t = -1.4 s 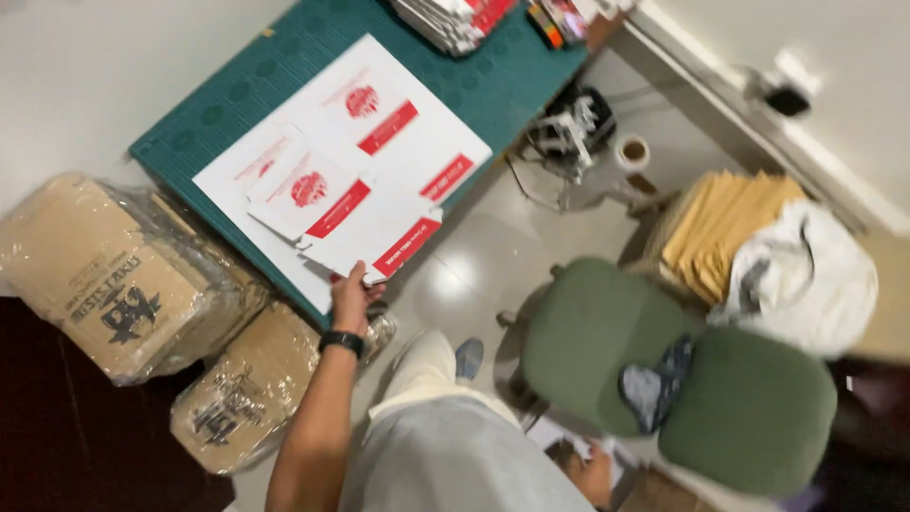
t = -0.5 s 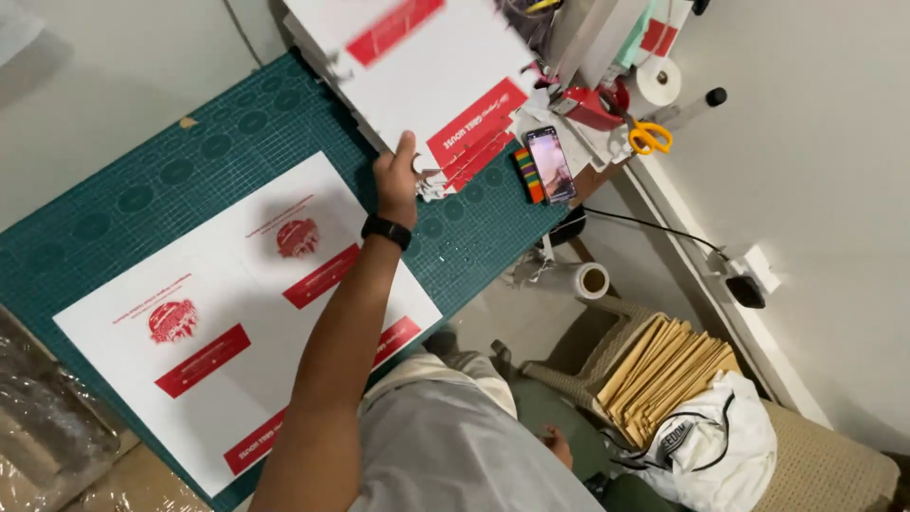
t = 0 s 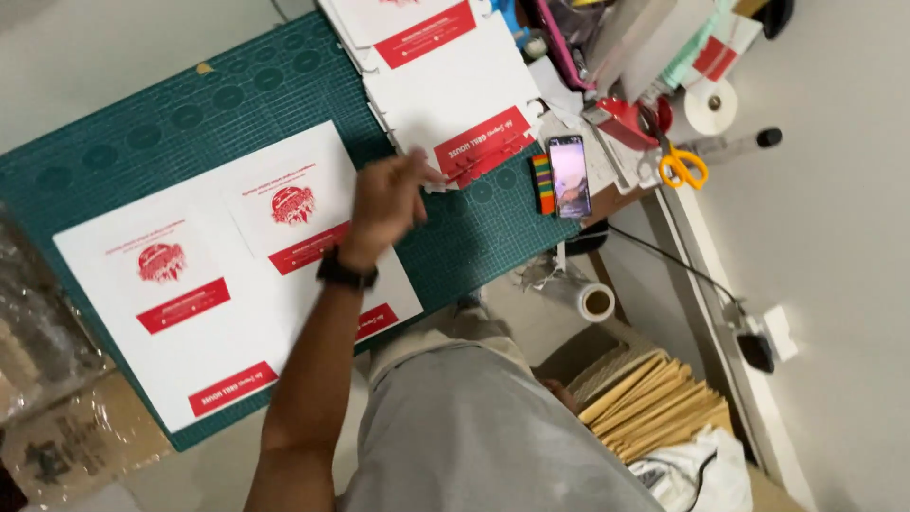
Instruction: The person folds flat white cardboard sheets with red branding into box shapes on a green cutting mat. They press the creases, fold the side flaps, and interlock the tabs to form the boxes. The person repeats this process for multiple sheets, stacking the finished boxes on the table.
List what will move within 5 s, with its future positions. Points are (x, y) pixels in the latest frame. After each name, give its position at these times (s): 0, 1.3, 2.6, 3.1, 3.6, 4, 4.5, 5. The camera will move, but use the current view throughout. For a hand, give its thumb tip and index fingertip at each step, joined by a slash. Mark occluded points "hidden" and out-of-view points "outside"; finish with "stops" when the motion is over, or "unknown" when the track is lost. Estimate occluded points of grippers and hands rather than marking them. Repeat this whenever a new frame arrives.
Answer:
large white cardboard sheet with two red logos: (235, 277) (235, 277) (236, 298) (268, 300) (273, 305) (265, 304) (267, 294) (250, 288)
left hand: (416, 159)/(443, 192) (182, 393)/(154, 382) (171, 418)/(161, 425) (353, 365)/(364, 367) (350, 354)/(358, 358) (350, 355)/(360, 358) (365, 358)/(370, 360) (210, 421)/(191, 417)
right hand: (546, 383)/(544, 378) (448, 300)/(452, 286) (388, 301)/(413, 295) (389, 327)/(409, 321) (393, 321)/(379, 302) (361, 364)/(300, 319) (399, 305)/(409, 274) (407, 308)/(419, 285)

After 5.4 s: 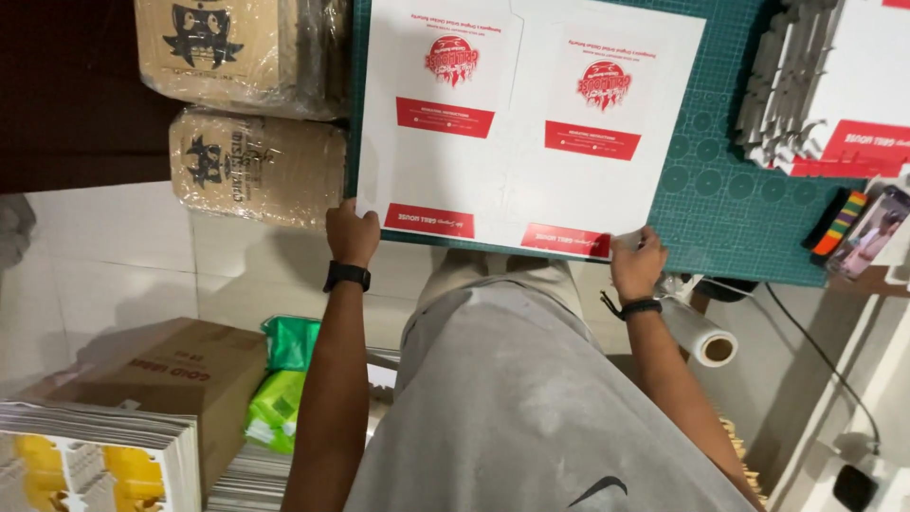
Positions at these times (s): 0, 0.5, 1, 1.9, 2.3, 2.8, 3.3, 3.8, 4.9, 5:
large white cardboard sheet with two red logos: (519, 125) (517, 128) (512, 126) (512, 142) (490, 161) (493, 173) (493, 174) (484, 177) stops
left hand: (372, 220)/(359, 202) (358, 213)/(355, 205) (368, 202)/(362, 194) (374, 229)/(368, 216) (327, 255)/(321, 254) (478, 288)/(475, 292) (522, 270)/(513, 275) (537, 270)/(518, 275) (532, 271)/(530, 275) (531, 277)/(530, 280)
right hand: (615, 242)/(643, 231) (611, 243)/(642, 232) (610, 238)/(643, 228) (638, 235)/(638, 243) (603, 275)/(603, 259) (576, 292)/(583, 266) (572, 282)/(575, 226) (537, 285)/(524, 212) (539, 268)/(521, 209) (545, 271)/(521, 209)

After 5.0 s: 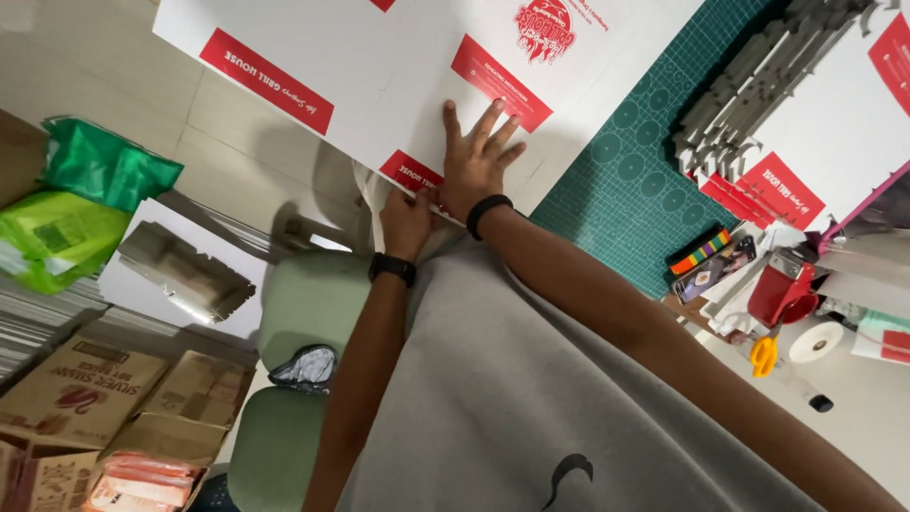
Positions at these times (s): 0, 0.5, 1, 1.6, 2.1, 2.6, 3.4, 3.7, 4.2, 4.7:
large white cardboard sheet with two red logos: (419, 43) (423, 31) (399, 17) (424, 18) (421, 24) (437, 13) (449, 27) (465, 43) (506, 58) (549, 67)
left hand: (427, 189)/(424, 194) (431, 197)/(418, 197) (468, 213)/(480, 180) (465, 221)/(546, 172) (467, 220)/(545, 173) (469, 216)/(538, 173) (460, 193)/(525, 153) (479, 165)/(526, 147) (533, 214)/(503, 193) (529, 215)/(529, 184)
right hand: (445, 192)/(448, 104) (443, 192)/(452, 107) (484, 217)/(456, 230) (488, 229)/(443, 233) (484, 230)/(445, 235) (478, 221)/(442, 229) (488, 209)/(462, 226) (501, 212)/(495, 216) (493, 222)/(472, 240) (629, 116)/(608, 102)

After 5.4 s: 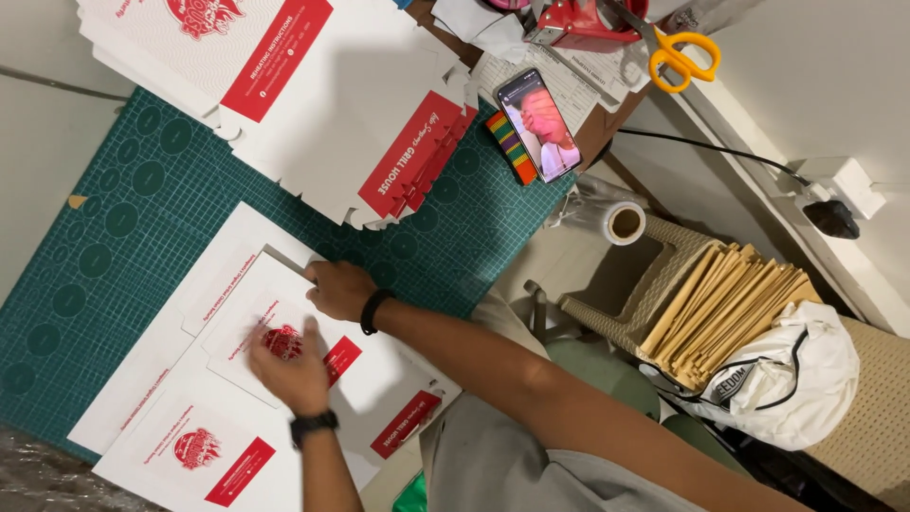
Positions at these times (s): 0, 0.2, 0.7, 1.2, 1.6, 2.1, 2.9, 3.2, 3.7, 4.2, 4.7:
large white cardboard sheet with two red logos: (277, 410) (276, 408) (273, 411) (268, 410) (273, 413) (275, 408) (273, 427) (264, 430) (261, 421) (270, 413) (235, 466)
left hand: (310, 322)/(265, 328) (304, 297)/(230, 324) (302, 300)/(225, 330) (303, 300)/(226, 328) (304, 313)/(228, 328) (312, 292)/(231, 324) (325, 314)/(244, 324) (350, 331)/(269, 326) (342, 323)/(266, 320) (346, 324)/(266, 320) (339, 333)/(257, 330)
right hand: (307, 294)/(309, 282) (309, 294)/(312, 289) (300, 305)/(313, 293) (303, 326)/(309, 315) (313, 310)/(316, 298) (314, 338)/(305, 310) (325, 297)/(337, 278) (312, 307)/(325, 308) (317, 279)/(334, 308) (320, 273)/(322, 274) (203, 459)/(193, 410)

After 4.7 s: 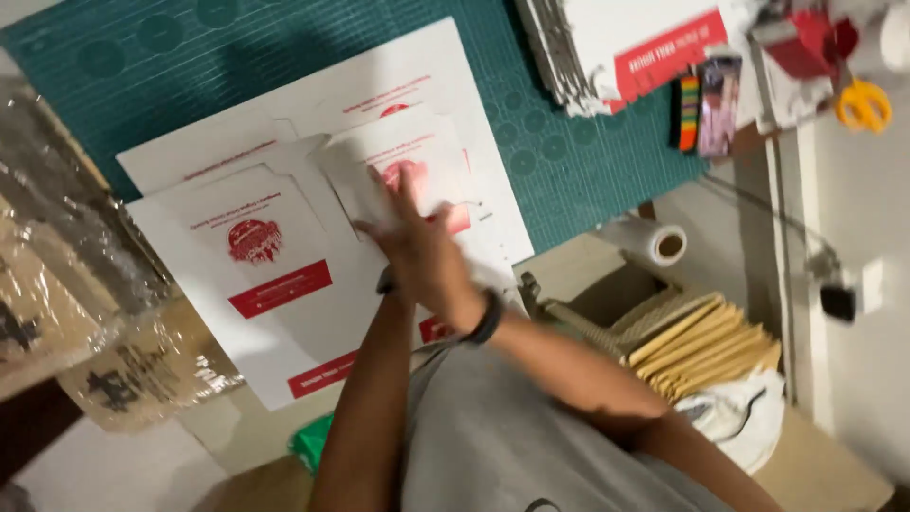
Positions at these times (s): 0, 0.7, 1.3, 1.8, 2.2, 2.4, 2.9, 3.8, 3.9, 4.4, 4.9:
large white cardboard sheet with two red logos: (334, 263) (346, 251) (246, 288) (212, 277) (335, 249) (345, 254) (353, 254) (349, 263) (347, 263) (345, 262) (343, 251)
left hand: (454, 199)/(397, 149) (334, 160)/(322, 134) (339, 252)/(327, 262) (283, 299)/(259, 310) (306, 271)/(281, 265) (381, 357)/(380, 368) (383, 344)/(386, 344) (427, 333)/(424, 337) (427, 333)/(424, 337) (428, 339)/(430, 345) (382, 336)/(407, 346)
right hand: (364, 222)/(366, 172) (480, 187)/(500, 164) (377, 249)/(389, 259) (383, 259)/(398, 261) (363, 244)/(387, 260) (365, 247)/(389, 262) (401, 331)/(430, 332) (411, 346)/(433, 339) (412, 346)/(432, 340) (403, 354)/(426, 334) (407, 345)/(425, 328)

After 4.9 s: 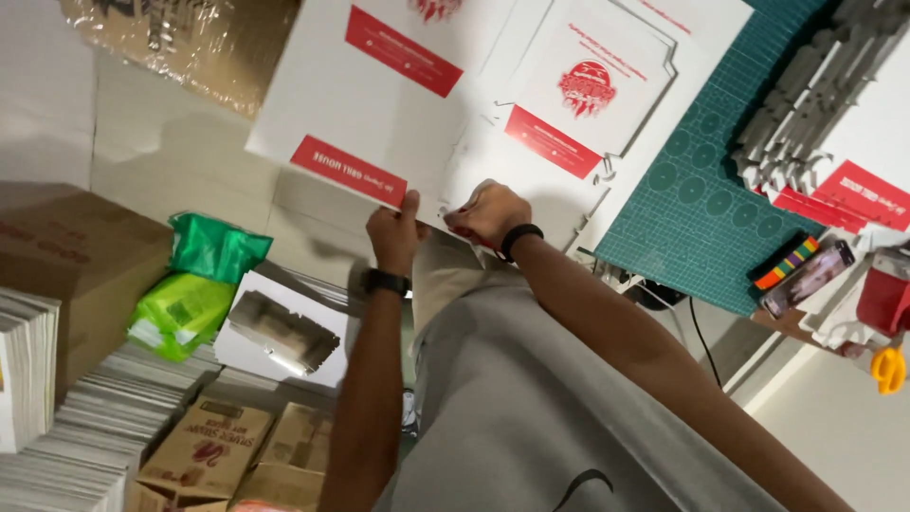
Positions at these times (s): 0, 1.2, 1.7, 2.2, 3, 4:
large white cardboard sheet with two red logos: (472, 88) (466, 87) (478, 83) (488, 89) (521, 97) (532, 112)
left hand: (418, 192)/(421, 222) (489, 238)/(486, 230) (520, 277)/(547, 250) (528, 278)/(556, 253) (536, 280)/(555, 246) (527, 283)/(553, 245)
right hand: (446, 215)/(466, 219) (539, 260)/(550, 265) (545, 274)/(558, 271) (547, 261)/(542, 255) (546, 243)/(555, 239) (559, 261)/(574, 241)

